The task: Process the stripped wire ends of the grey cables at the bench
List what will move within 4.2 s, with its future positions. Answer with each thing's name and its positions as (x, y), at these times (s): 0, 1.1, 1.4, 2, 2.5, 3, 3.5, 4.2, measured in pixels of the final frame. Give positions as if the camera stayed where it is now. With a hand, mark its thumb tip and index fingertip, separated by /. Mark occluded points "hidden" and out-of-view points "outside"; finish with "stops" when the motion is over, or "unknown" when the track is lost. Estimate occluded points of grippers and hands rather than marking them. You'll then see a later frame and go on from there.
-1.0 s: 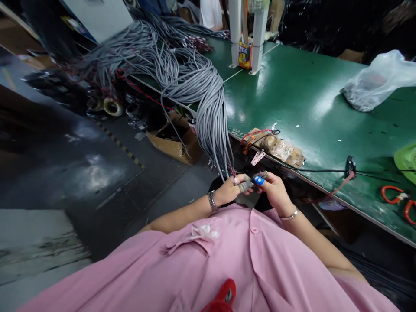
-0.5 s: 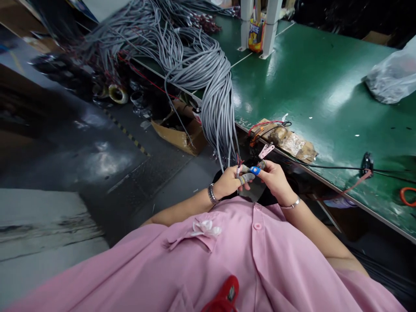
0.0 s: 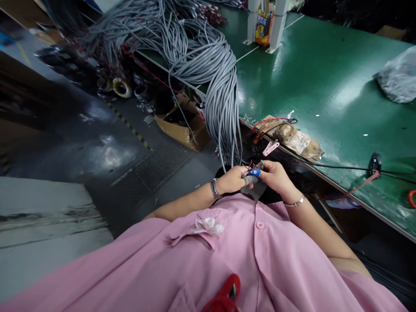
grey cables with stripped wire ends (small bunch): (247, 172) (243, 171) (242, 171) (242, 172) (241, 171) (245, 167) (254, 163) (253, 164)
left hand: (256, 181)/(253, 184) (256, 169)/(254, 176) (254, 167)/(254, 174) (252, 166)/(251, 171) (253, 167)/(251, 172) (255, 165)/(252, 171) (267, 165)/(265, 169) (265, 165)/(263, 170)
right hand: (252, 171)/(255, 173) (256, 165)/(257, 166) (257, 166)/(257, 166) (257, 167)/(258, 168) (256, 165)/(257, 168) (281, 155)/(270, 159) (281, 143)/(270, 150) (280, 142)/(272, 149)

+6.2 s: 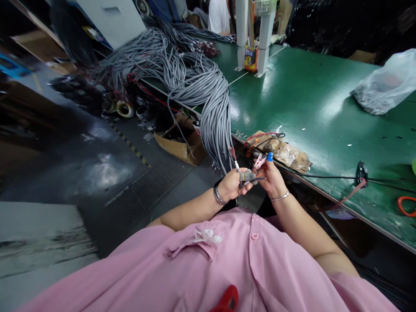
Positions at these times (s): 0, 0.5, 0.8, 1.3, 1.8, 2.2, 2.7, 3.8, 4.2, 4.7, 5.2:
grey cables with stripped wire ends (small bunch): (243, 175) (243, 179) (241, 178) (242, 177) (241, 179) (239, 178) (240, 178) (238, 177) (240, 177) (238, 183) (245, 189)
left hand: (255, 174)/(254, 179) (253, 177)/(251, 184) (251, 174)/(251, 179) (251, 173)/(251, 177) (252, 175)/(251, 180) (249, 173)/(250, 177) (251, 174)/(250, 178) (248, 172)/(248, 175) (249, 173)/(249, 176) (249, 180)/(247, 184) (259, 193)/(253, 196)
right hand: (269, 153)/(260, 159) (273, 157)/(260, 161) (268, 157)/(259, 160) (268, 154)/(258, 159) (274, 155)/(259, 160) (268, 157)/(259, 160) (266, 157)/(260, 160) (271, 157)/(261, 164) (268, 153)/(261, 160) (261, 174)/(254, 177) (252, 186)/(253, 189)

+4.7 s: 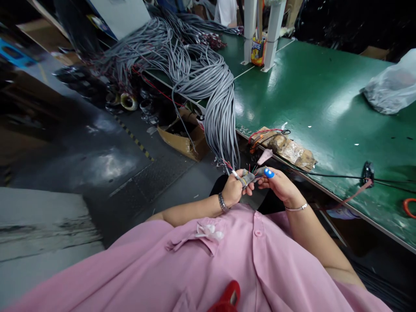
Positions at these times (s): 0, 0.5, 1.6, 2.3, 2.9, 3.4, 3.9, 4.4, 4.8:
grey cables with stripped wire ends (small bunch): (242, 179) (249, 184) (239, 179) (245, 176) (247, 172) (245, 176) stops
left hand: (253, 175)/(251, 180) (262, 189)/(256, 191) (249, 174)/(248, 177) (257, 174)/(256, 179) (259, 169)/(257, 175) (257, 174)/(256, 180) (257, 169)/(255, 176) (257, 169)/(255, 176) (255, 171)/(253, 177)
right hand: (265, 170)/(258, 173) (256, 182)/(257, 185) (256, 173)/(257, 175) (277, 156)/(263, 162) (274, 152)/(263, 159) (278, 154)/(263, 159) (271, 152)/(263, 157) stops

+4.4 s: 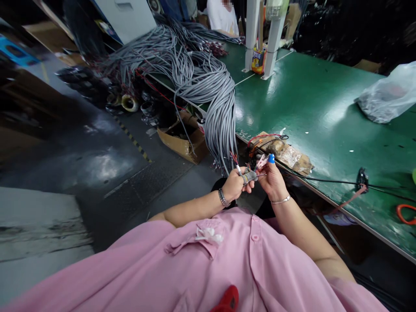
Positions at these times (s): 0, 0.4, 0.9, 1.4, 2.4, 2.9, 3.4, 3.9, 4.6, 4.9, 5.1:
grey cables with stripped wire ends (small bunch): (244, 176) (242, 178) (244, 175) (243, 179) (244, 175) (243, 176) (243, 183) (243, 184) (240, 187) (238, 184) (237, 182)
left hand: (256, 172)/(253, 179) (254, 174)/(251, 180) (255, 172)/(253, 176) (253, 175)/(252, 180) (255, 172)/(253, 178) (254, 174)/(252, 179) (254, 183)/(251, 189) (254, 183)/(250, 188) (252, 186)/(249, 191) (248, 180)/(247, 186) (248, 179)/(246, 186)
right hand: (271, 155)/(263, 160) (272, 157)/(264, 159) (270, 157)/(263, 160) (275, 156)/(263, 161) (269, 155)/(264, 159) (275, 157)/(263, 163) (258, 180)/(256, 181) (257, 184)/(256, 183) (251, 182)/(253, 184) stops

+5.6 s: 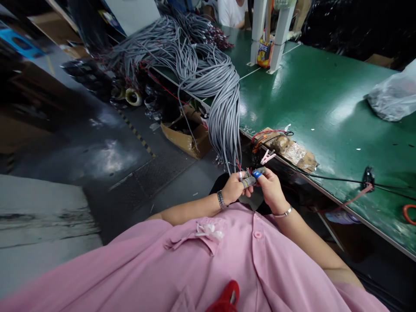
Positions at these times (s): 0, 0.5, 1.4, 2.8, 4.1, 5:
grey cables with stripped wire ends (small bunch): (244, 178) (246, 174) (247, 174) (245, 166) (231, 172) (237, 191)
left hand: (256, 179)/(252, 186) (257, 171)/(256, 177) (258, 172)/(257, 177) (257, 165)/(252, 169) (239, 164)/(246, 167) (245, 183)/(250, 183)
right hand: (255, 172)/(255, 175) (279, 155)/(266, 160) (280, 152)/(267, 158) (274, 153)/(266, 157) (281, 167)/(275, 174) outside

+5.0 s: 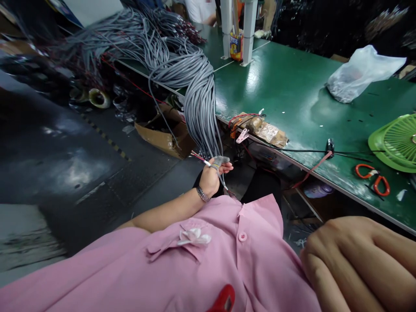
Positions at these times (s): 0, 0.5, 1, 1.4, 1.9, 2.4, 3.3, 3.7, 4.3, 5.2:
grey cables with stripped wire ends (small bunch): (214, 167) (217, 170) (203, 168) (194, 172) (213, 171) (220, 165) stops
left hand: (221, 158)/(227, 160) (224, 163)/(229, 163) (212, 159)/(217, 161) (207, 166)/(209, 170) (224, 181)/(223, 181) (226, 169)/(225, 172) (226, 165)/(227, 173) (228, 167)/(227, 175) (224, 163)/(225, 172) (225, 163)/(226, 170)

